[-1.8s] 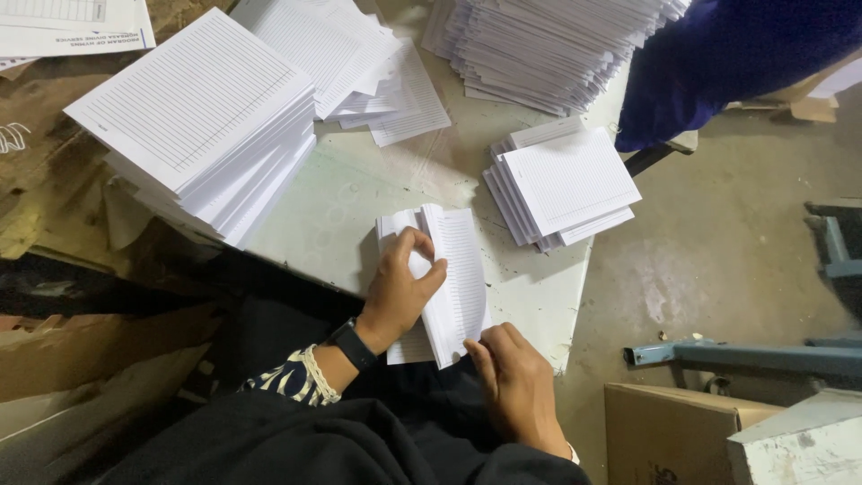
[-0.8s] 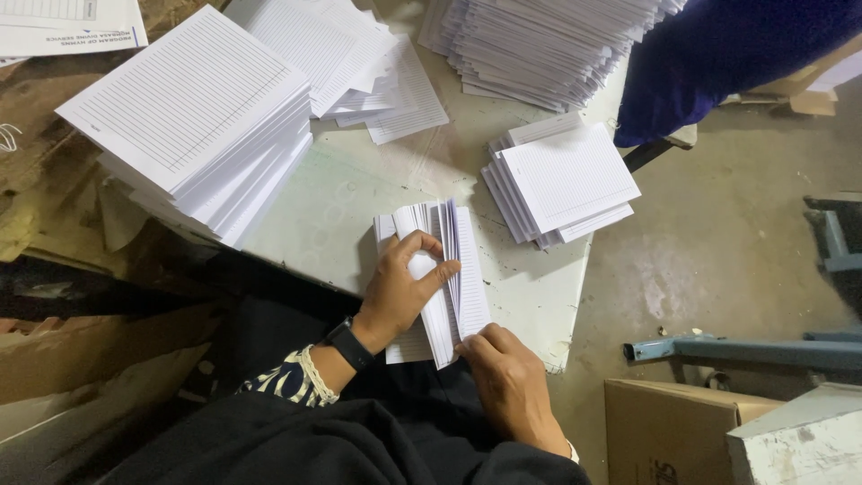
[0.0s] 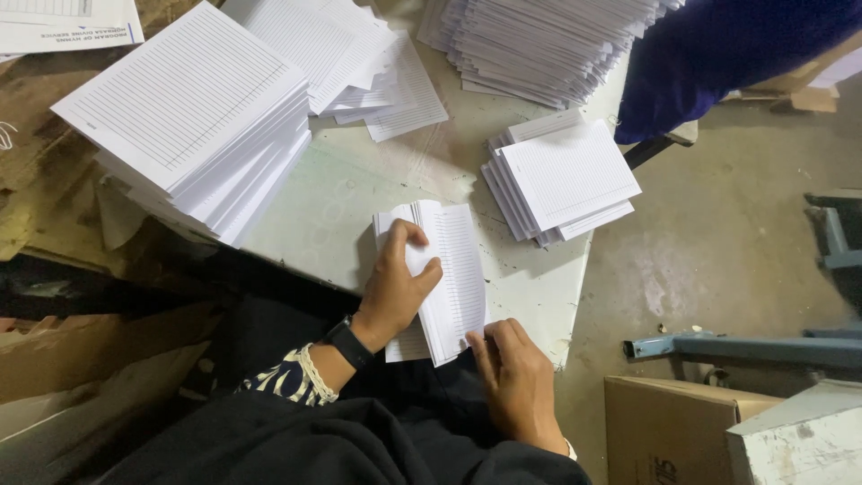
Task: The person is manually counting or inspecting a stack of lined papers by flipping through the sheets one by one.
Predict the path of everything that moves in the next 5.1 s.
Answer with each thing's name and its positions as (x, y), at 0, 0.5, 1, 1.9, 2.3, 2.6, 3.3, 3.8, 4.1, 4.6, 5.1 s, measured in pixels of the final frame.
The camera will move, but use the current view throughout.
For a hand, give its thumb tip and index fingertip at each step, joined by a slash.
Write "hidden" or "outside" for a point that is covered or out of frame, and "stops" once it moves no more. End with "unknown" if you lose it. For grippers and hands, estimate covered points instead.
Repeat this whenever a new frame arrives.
left hand: (433, 263)/(421, 246) (436, 259)/(450, 261) (435, 259)/(449, 262) (442, 261)/(451, 250) (437, 258)/(449, 253) (463, 273)/(441, 263) (462, 274)/(439, 265) (458, 270)/(437, 264) (432, 262)/(422, 268) (446, 263)/(441, 251) (453, 267)/(437, 254)
right hand: (472, 337)/(486, 346) (481, 337)/(491, 347) (485, 332)/(496, 336) (474, 336)/(488, 346) (475, 336)/(489, 347) (468, 344)/(471, 354) (468, 344)/(469, 349) (466, 346)/(469, 347) (470, 340)/(489, 353) (467, 349)/(465, 355) (465, 349)/(466, 359)

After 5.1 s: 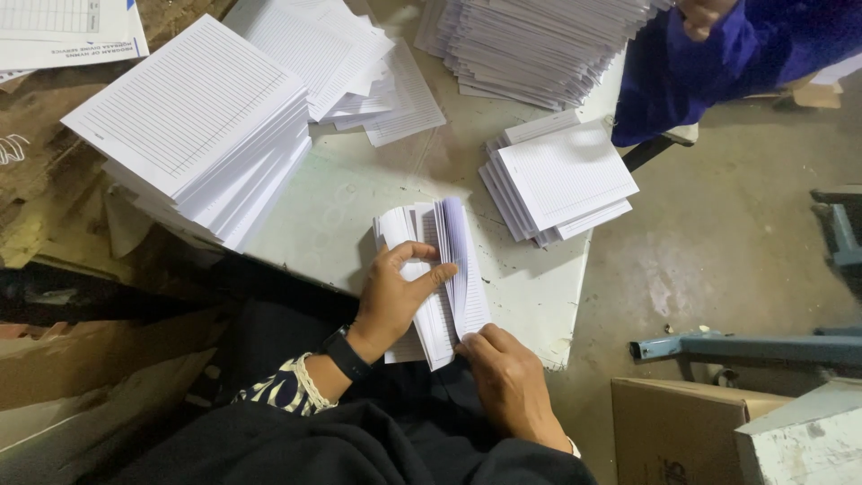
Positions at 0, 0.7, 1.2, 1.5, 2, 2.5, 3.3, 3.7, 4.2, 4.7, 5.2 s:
left hand: (452, 268)/(437, 255) (423, 264)/(429, 234) (451, 270)/(434, 257) (445, 266)/(431, 264) (431, 266)/(439, 251) (454, 270)/(434, 259) (423, 263)/(432, 237) (453, 270)/(434, 248) (444, 265)/(432, 254) (426, 264)/(425, 236) (452, 272)/(433, 250)

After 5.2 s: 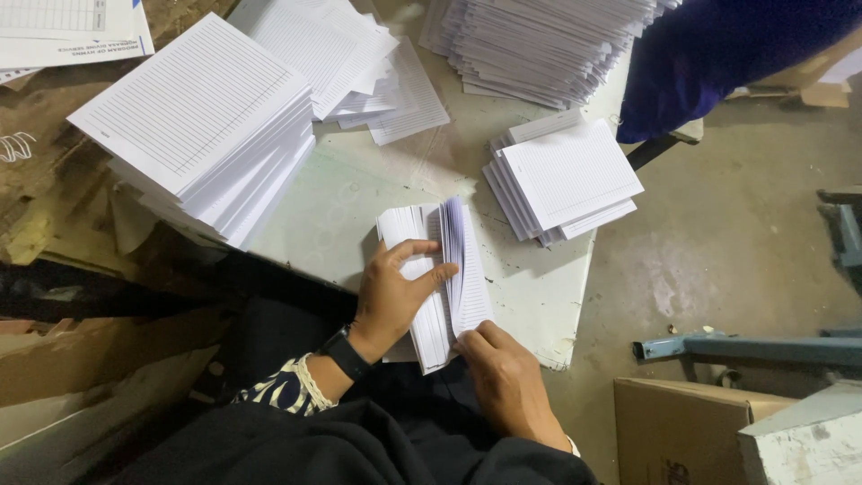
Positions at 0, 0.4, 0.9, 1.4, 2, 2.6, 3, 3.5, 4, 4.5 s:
left hand: (454, 269)/(436, 248) (447, 265)/(434, 251) (431, 262)/(432, 237) (454, 267)/(437, 245) (449, 264)/(435, 246) (446, 262)/(435, 256) (425, 257)/(417, 259) (453, 265)/(434, 244) (449, 262)/(434, 249) (424, 260)/(422, 247)
right hand: (464, 350)/(464, 357) (466, 348)/(462, 356) (464, 344)/(475, 356) (465, 348)/(460, 353) (464, 347)/(458, 354) (465, 348)/(463, 356) (468, 341)/(485, 349) (470, 350)/(460, 354) (467, 351)/(463, 357) (467, 343)/(478, 356)

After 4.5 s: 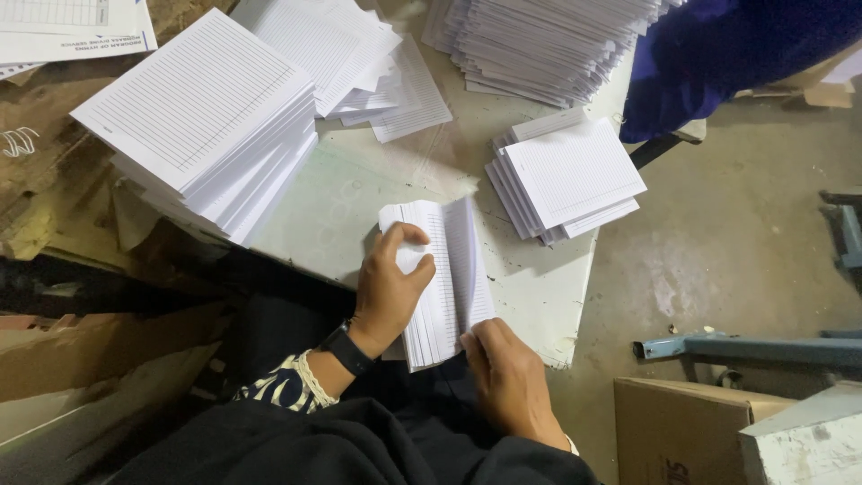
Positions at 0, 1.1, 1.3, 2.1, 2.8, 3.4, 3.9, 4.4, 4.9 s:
left hand: (426, 257)/(424, 245) (453, 264)/(438, 247) (451, 264)/(437, 249) (426, 256)/(441, 245) (451, 260)/(439, 251) (428, 257)/(438, 236) (455, 265)/(440, 249) stops
right hand: (468, 341)/(479, 354) (465, 346)/(467, 357) (465, 346)/(466, 357) (460, 345)/(469, 355) (465, 347)/(463, 357) (461, 344)/(472, 359) (461, 347)/(457, 353) stops

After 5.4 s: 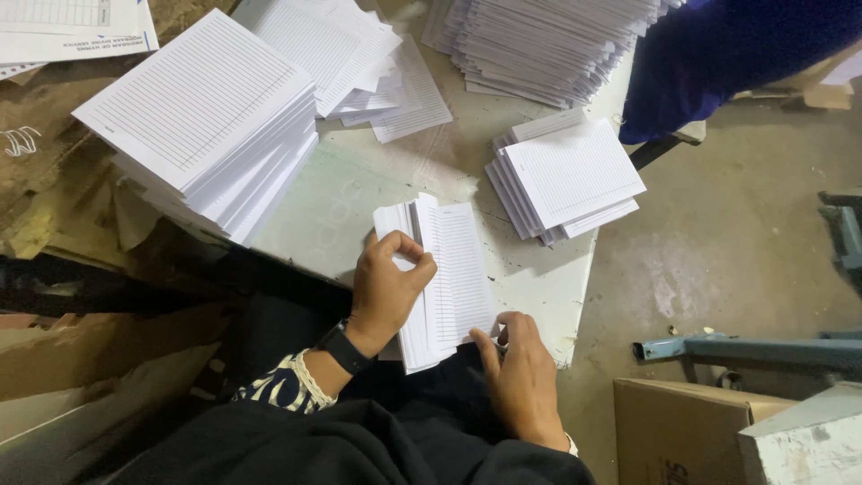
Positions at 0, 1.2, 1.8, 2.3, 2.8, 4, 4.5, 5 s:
left hand: (426, 259)/(419, 262) (424, 255)/(442, 242) (457, 267)/(437, 254) (455, 266)/(437, 254) (453, 267)/(438, 254) (437, 260)/(440, 245) (454, 267)/(436, 249) (437, 260)/(431, 266)
right hand: (479, 334)/(496, 333) (474, 339)/(472, 347) (463, 342)/(471, 354) (462, 344)/(469, 352) (461, 343)/(471, 352) (465, 343)/(466, 352) (463, 343)/(465, 352) (463, 342)/(475, 350)

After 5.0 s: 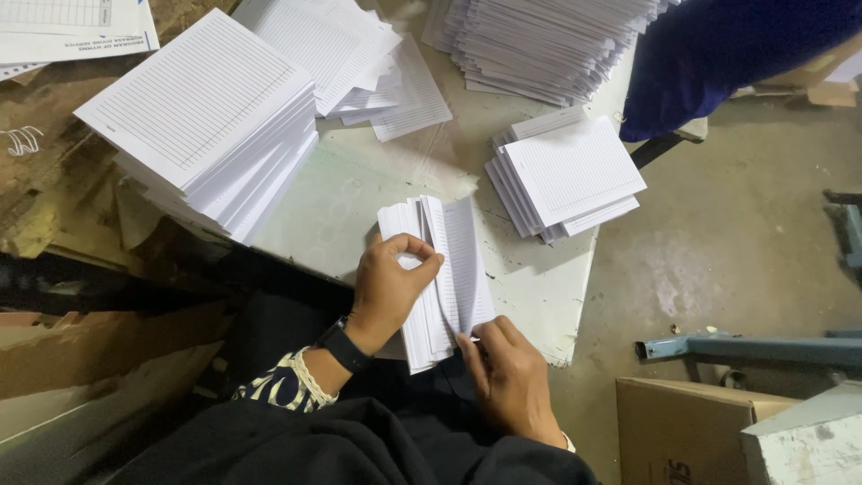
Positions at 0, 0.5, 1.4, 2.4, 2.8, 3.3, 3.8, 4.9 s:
small stack of lined white sheets: (434, 284) (434, 284) (430, 283) (480, 234) (468, 266) (468, 259) (466, 259) (440, 228)
left hand: (437, 257)/(431, 263) (430, 257)/(438, 241) (437, 255)/(432, 256) (427, 243)/(426, 206) (451, 265)/(428, 248) (453, 270)/(424, 244) (434, 273)/(417, 243) (441, 267)/(427, 237)
right hand: (464, 338)/(476, 347) (461, 343)/(463, 348) (476, 334)/(494, 340) (500, 269)/(502, 249) (490, 264)/(499, 235) (473, 271)/(494, 245) (471, 276)/(485, 254) (480, 282)/(484, 272)

